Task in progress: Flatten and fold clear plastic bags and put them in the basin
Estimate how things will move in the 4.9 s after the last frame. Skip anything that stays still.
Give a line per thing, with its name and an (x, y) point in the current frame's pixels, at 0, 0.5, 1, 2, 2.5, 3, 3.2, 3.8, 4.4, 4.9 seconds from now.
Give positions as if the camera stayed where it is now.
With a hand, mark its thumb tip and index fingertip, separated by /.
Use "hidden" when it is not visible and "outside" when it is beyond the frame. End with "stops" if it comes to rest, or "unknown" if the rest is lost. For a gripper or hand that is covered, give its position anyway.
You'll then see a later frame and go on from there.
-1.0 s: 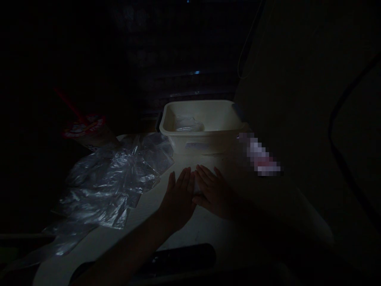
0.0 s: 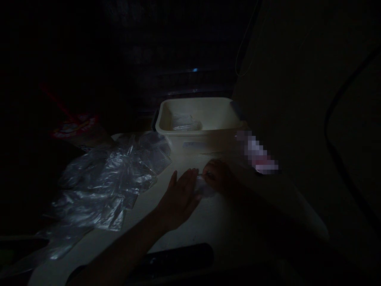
clear plastic bag: (202, 186) (199, 185) (199, 183) (193, 170) (209, 117) (182, 119) (181, 121) (180, 128) (184, 123) (184, 123)
left hand: (198, 194)/(199, 173) (188, 176)/(188, 176) (186, 176)/(186, 180) (182, 172)/(182, 174) (177, 170)/(166, 150) (180, 171)/(171, 150) (181, 171)/(173, 151) (182, 172)/(173, 152) (173, 170)/(178, 159) (168, 166)/(170, 164)
right hand: (203, 176)/(204, 177) (204, 172)/(202, 171) (207, 168)/(201, 166) (206, 168)/(213, 177) (219, 121)/(224, 131) (186, 111)/(188, 116) (183, 114)/(186, 117) (176, 124)/(171, 118) (188, 101)/(181, 100) (199, 162)/(192, 160)

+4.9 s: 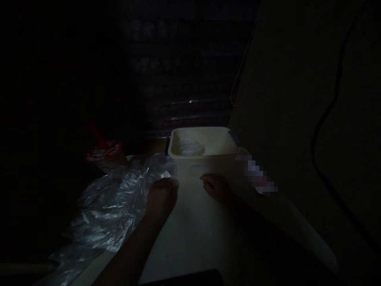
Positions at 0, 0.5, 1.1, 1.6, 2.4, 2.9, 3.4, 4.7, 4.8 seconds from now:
clear plastic bag: (164, 169) (179, 175) (193, 185) (194, 182) (194, 186) (191, 196) (196, 196) (198, 207) (198, 205)
left hand: (177, 187)/(178, 185) (184, 189)/(186, 190) (190, 181)/(191, 180) (187, 179)/(186, 174) (188, 183)/(184, 178) (182, 184)/(181, 179) (187, 186)/(184, 172) (190, 191)/(192, 180) (189, 190)/(192, 179)
right hand: (204, 183)/(198, 182) (199, 186)/(192, 176) (204, 181)/(200, 174) (202, 181)/(203, 186) (215, 172)/(212, 164) (208, 186)/(204, 176) (211, 179)/(208, 169) (208, 193)/(202, 174) (208, 191)/(202, 176)

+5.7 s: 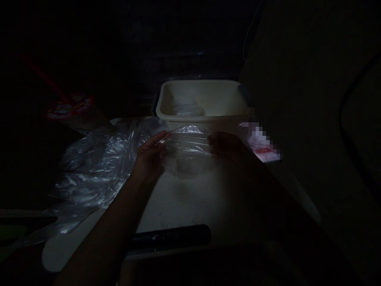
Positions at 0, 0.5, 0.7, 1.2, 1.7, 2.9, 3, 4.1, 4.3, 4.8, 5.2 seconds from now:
clear plastic bag: (187, 150) (185, 149) (181, 148) (196, 195) (202, 187) (189, 198) (190, 196) (194, 192) (196, 192) stops
left hand: (164, 147)/(165, 134) (149, 140)/(149, 131) (133, 138)/(136, 135) (195, 176)/(196, 170) (174, 178)/(174, 180) (168, 191)/(175, 185) (177, 199)/(184, 186) (226, 250)/(228, 230) (228, 249)/(233, 233) (230, 244)/(232, 225) (231, 247)/(234, 233)
right hand: (211, 147)/(212, 143) (221, 136)/(219, 137) (222, 138)/(220, 138) (206, 175)/(197, 162) (227, 146)/(235, 151) (213, 248)/(211, 239) (213, 250)/(208, 232) (233, 174)/(234, 174) (231, 170)/(233, 170) (171, 239)/(162, 226) (229, 166)/(224, 160)

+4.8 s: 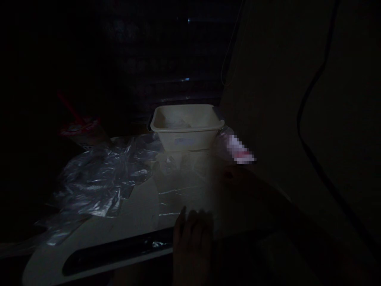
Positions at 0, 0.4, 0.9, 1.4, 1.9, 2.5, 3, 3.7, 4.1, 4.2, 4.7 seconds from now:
left hand: (215, 235)/(217, 218) (216, 237)/(219, 225) (213, 239)/(217, 225) (211, 235)/(210, 216) (205, 230)/(211, 226) (204, 231)/(210, 226) (202, 234)/(207, 224) (218, 235)/(213, 206) (218, 236)/(213, 206) (217, 239)/(212, 207) (215, 250)/(212, 227)
right hand: (164, 241)/(155, 230) (212, 168)/(208, 164) (192, 172)/(187, 168) (198, 167)/(194, 167) (206, 184)/(208, 185) (201, 186)/(204, 185) (198, 179)/(200, 179) (210, 169)/(206, 163) (197, 188)/(195, 167) (195, 188)/(196, 165) (191, 176)/(192, 156)

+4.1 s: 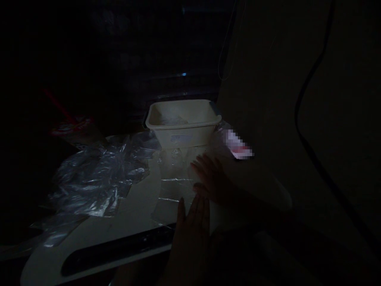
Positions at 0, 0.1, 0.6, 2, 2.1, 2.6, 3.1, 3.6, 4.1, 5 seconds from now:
clear plastic bag: (180, 187) (181, 187) (181, 188) (183, 193) (183, 192) (184, 194) stops
left hand: (217, 231)/(211, 202) (216, 234)/(210, 203) (214, 245)/(211, 222) (171, 205)/(173, 188) (170, 205)/(173, 189) (171, 205)/(172, 189) (168, 205)/(172, 190) (169, 207)/(173, 192) (168, 193)/(173, 174) (174, 197)/(176, 177)
right hand: (195, 185)/(193, 164) (194, 185)/(193, 162) (189, 173)/(189, 153) (160, 162)/(152, 161) (160, 161)/(154, 164) (179, 171)/(179, 172) (188, 173)/(185, 177) (189, 172)/(187, 176) stops

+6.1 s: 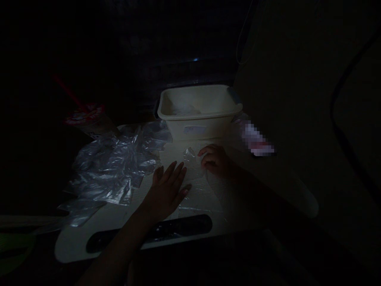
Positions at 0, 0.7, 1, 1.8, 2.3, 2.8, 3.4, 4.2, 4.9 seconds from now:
right hand: (204, 163)/(201, 168) (197, 175)/(193, 158) stops

